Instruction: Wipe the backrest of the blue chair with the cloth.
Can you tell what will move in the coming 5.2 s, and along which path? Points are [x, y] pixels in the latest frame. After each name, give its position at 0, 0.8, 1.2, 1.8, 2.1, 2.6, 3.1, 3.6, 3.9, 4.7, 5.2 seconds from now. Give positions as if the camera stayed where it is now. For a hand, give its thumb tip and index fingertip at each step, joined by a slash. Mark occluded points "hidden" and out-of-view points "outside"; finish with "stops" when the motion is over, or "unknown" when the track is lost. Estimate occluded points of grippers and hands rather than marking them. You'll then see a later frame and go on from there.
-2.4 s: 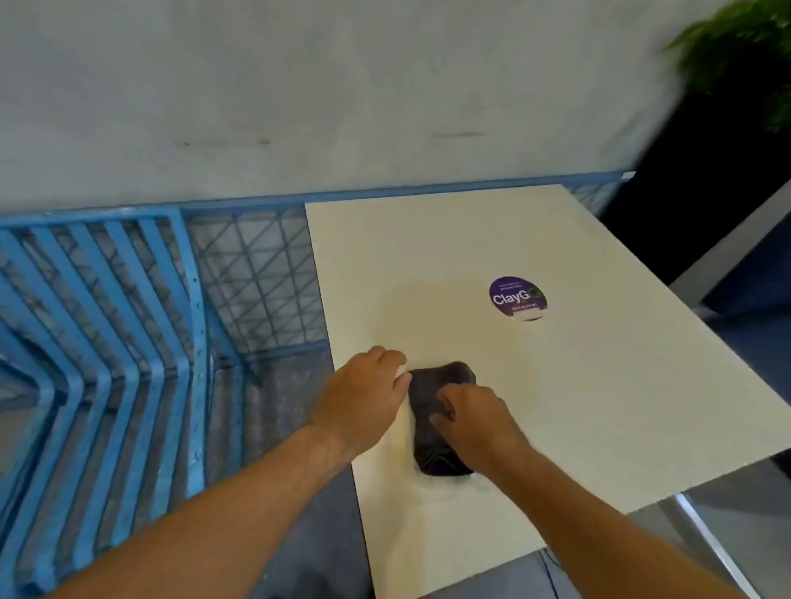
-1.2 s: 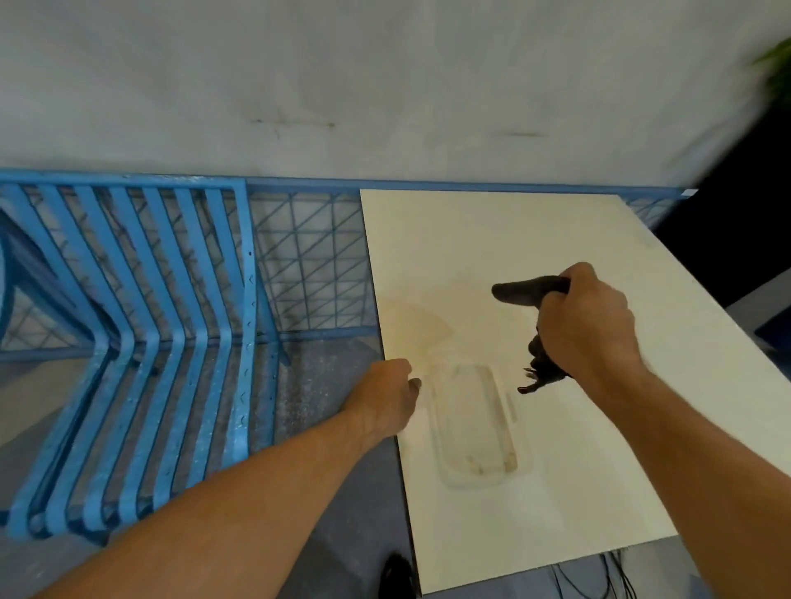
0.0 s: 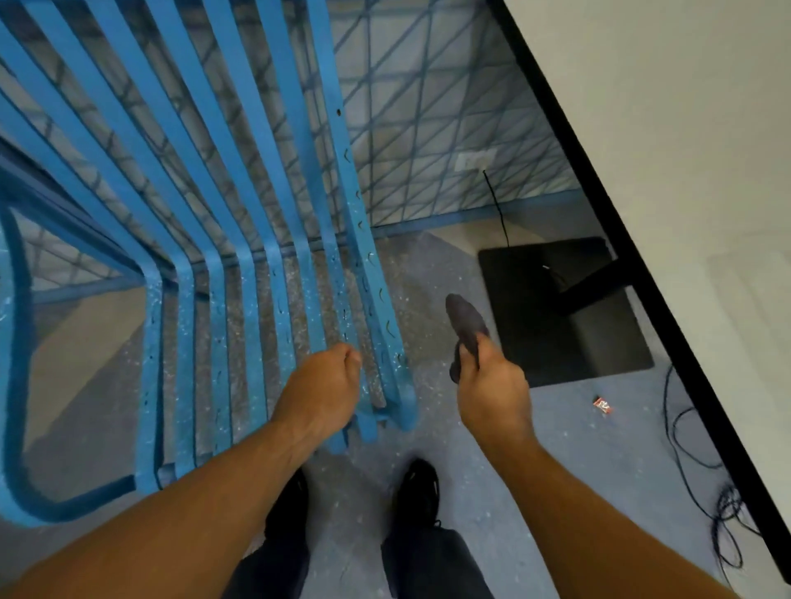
dark grey cloth: [466, 333] [388, 348] [396, 368] [386, 340] [387, 336] [385, 332] [379, 316] [368, 275] [366, 260] [362, 250] [353, 207]
left hand: [355, 344]/[358, 371] [350, 304]/[352, 325] [360, 290]/[363, 312] [371, 281]/[371, 273] [370, 283]/[374, 272] [373, 283]/[368, 264] [342, 240]/[346, 243] [340, 211]/[352, 219] [338, 181]/[351, 191] [342, 171]/[351, 175] [341, 169]/[351, 174]
right hand: [468, 348]/[470, 337] [370, 358]/[407, 337] [371, 390]/[415, 354] [375, 344]/[400, 325] [373, 338]/[398, 326] [372, 343]/[401, 314] [365, 329]/[394, 297] [357, 281]/[383, 262] [354, 250]/[374, 262] [352, 258]/[376, 241] [342, 196]/[359, 213]

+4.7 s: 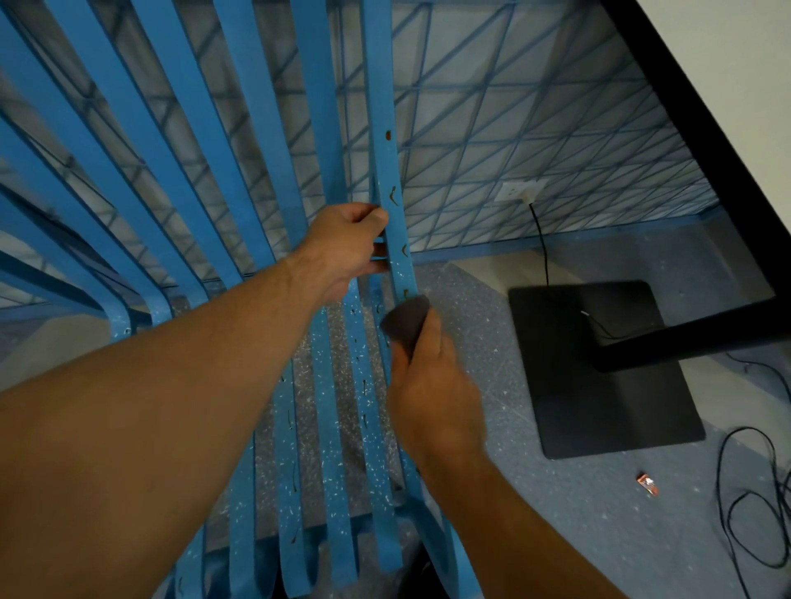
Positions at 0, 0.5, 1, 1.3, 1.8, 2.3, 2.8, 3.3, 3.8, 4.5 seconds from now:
dark grey cloth: [407, 330] [397, 266] [406, 329] [402, 269] [400, 300] [408, 322] [410, 321] [387, 189] [377, 130] [380, 139]
left hand: [384, 214]/[396, 220] [382, 210]/[395, 218] [383, 213]/[396, 221] [381, 211]/[394, 222] [382, 210]/[396, 223] [356, 178]/[349, 209] [328, 55]/[320, 57] [324, 63]/[314, 74] [326, 66]/[314, 70] [332, 17]/[318, 48]
right hand: [393, 345]/[425, 315] [384, 252]/[401, 272] [397, 295]/[404, 323] [398, 245]/[401, 257] [399, 252]/[399, 288] [393, 321]/[422, 291] [395, 318]/[413, 316] [371, 180]/[404, 169] [379, 72]/[377, 114] [370, 102]/[379, 102]

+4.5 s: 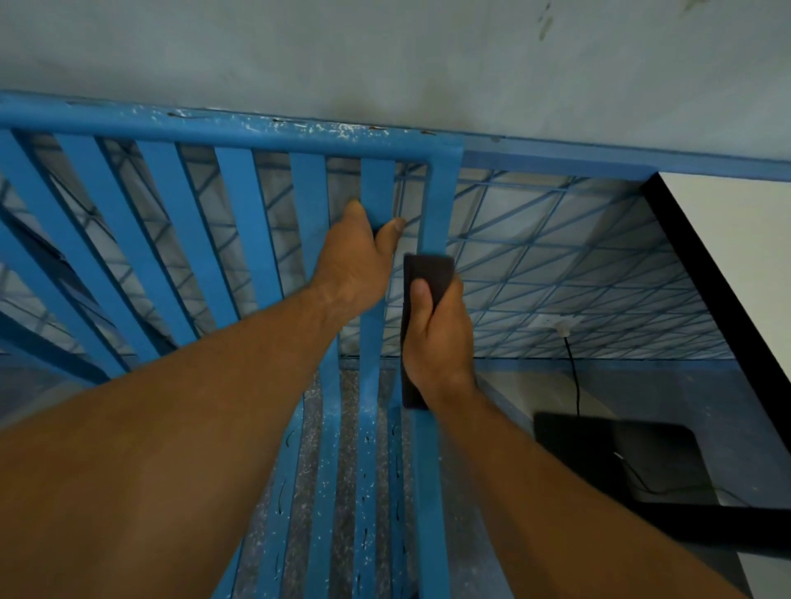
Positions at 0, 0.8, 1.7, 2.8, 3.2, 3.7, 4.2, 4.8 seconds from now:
dark grey cloth: [424, 309] [432, 178] [405, 159] [355, 153] [353, 151] [328, 155] [329, 154] [289, 158]
left hand: [396, 210]/[380, 226] [397, 217]/[377, 222] [397, 217]/[378, 224] [237, 161]/[202, 177] [244, 176]/[240, 206] stops
right hand: [419, 280]/[427, 271] [398, 169]/[408, 120] [356, 130]/[376, 127] [303, 134]/[352, 148] [314, 171]/[335, 145] [303, 178]/[303, 112] [282, 97]/[353, 154] [216, 106]/[303, 156]

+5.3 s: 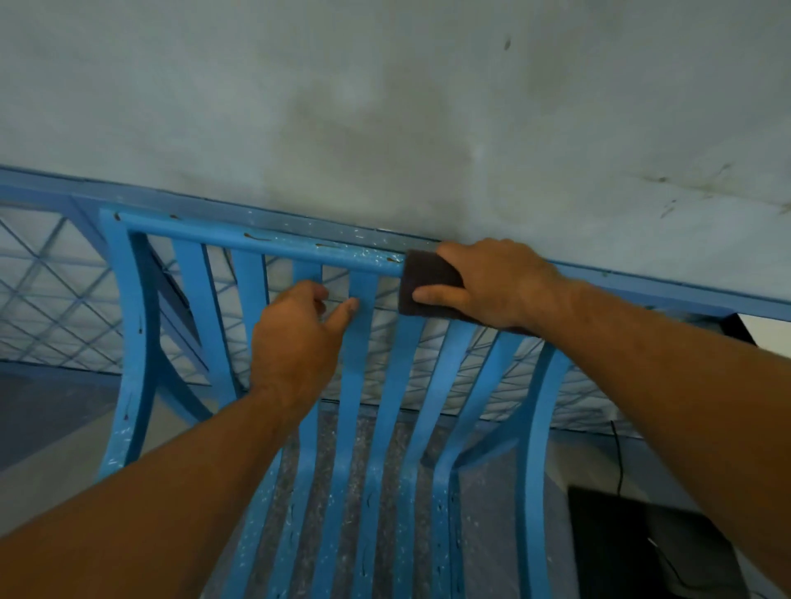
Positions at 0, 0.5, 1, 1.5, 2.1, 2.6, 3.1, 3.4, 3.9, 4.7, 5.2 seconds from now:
dark grey cloth: [442, 287] [424, 284] [385, 269] [353, 261] [326, 259] [288, 264] [265, 257] [244, 237] [208, 239] [184, 228] [222, 246]
left hand: [352, 292]/[325, 292] [324, 281]/[303, 297] [327, 284]/[300, 300] [326, 284]/[305, 291] [309, 294]/[289, 303] [265, 282]/[251, 289] [265, 285]/[252, 296] [263, 287]/[243, 310] [211, 276]/[198, 294] [84, 167]/[106, 162] [242, 218]/[205, 236]
right hand: [415, 289]/[436, 270] [398, 285]/[411, 258] [383, 280]/[375, 238] [342, 267]/[343, 233] [300, 255]/[311, 234] [231, 224]/[308, 260] [210, 230]/[276, 254] [212, 238]/[243, 225] [154, 200]/[220, 238] [179, 134]/[189, 179] [301, 204]/[322, 250]

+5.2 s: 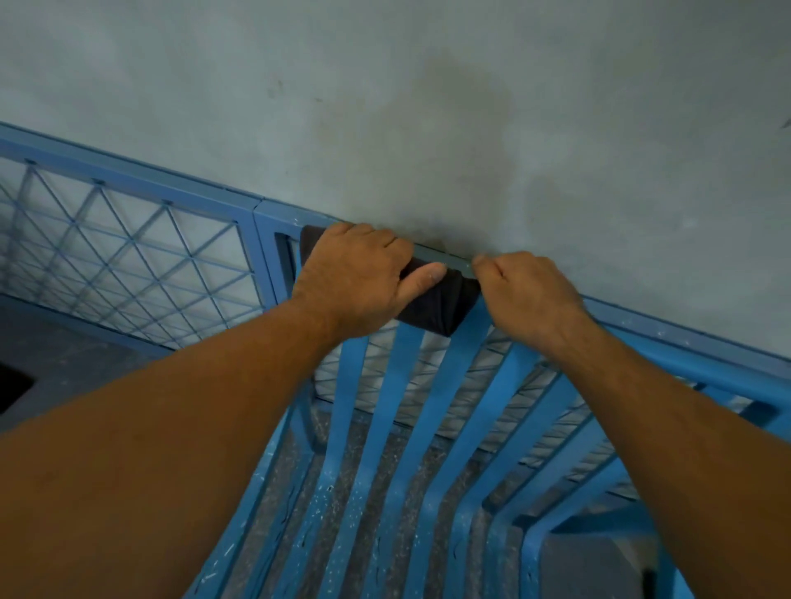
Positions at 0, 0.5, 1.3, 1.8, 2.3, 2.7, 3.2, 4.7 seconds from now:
dark grey cloth: [408, 287] [393, 275] [373, 263] [340, 244] [326, 274] [317, 297] [317, 302] [312, 322]
left hand: [439, 263]/[388, 273] [402, 255]/[368, 264] [391, 233]/[348, 244] [320, 246]/[304, 238] [322, 286]/[299, 295] [323, 319]/[299, 292] [322, 307]/[290, 321] [335, 336]/[286, 305]
right hand: [483, 252]/[496, 300] [485, 258]/[492, 302] [485, 259]/[493, 301] [481, 253]/[493, 301] [365, 232]/[395, 272] [364, 235]/[392, 264] stops

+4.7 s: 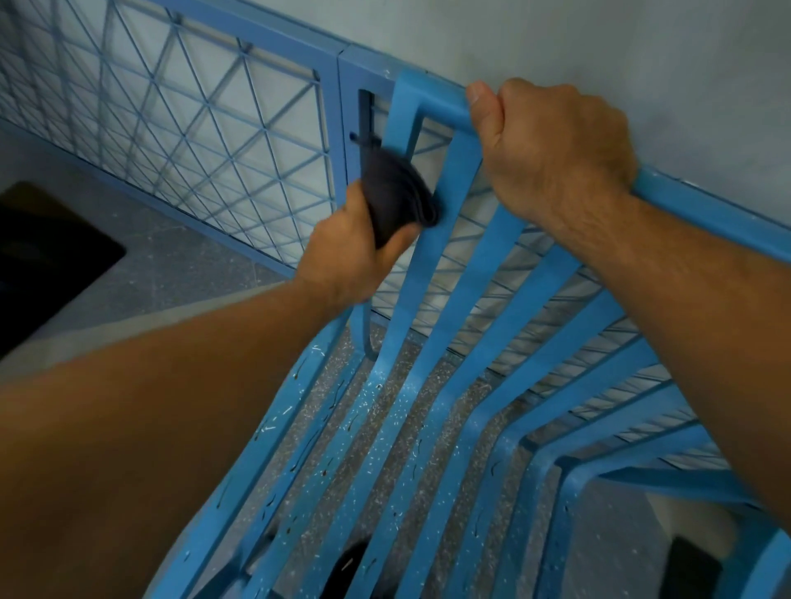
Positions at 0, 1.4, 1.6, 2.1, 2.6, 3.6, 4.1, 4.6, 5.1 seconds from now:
dark grey cloth: [392, 200] [360, 270] [362, 266] [354, 286] [356, 274] [348, 300] [332, 340] [318, 347] [320, 347]
left hand: [416, 218]/[365, 178] [369, 287]/[342, 283] [377, 286]/[342, 283] [358, 310]/[332, 301] [374, 286]/[349, 277] [356, 316]/[339, 319] [333, 361]/[324, 359] [336, 361]/[341, 348] [340, 361]/[328, 347]
right hand: [483, 75]/[512, 124] [364, 180]/[374, 191] [365, 177]/[375, 191] [359, 230]/[366, 238] [358, 228]/[368, 239] [356, 234]/[363, 244] [342, 317]/[337, 329] [312, 333]/[319, 336] [307, 333]/[324, 340]

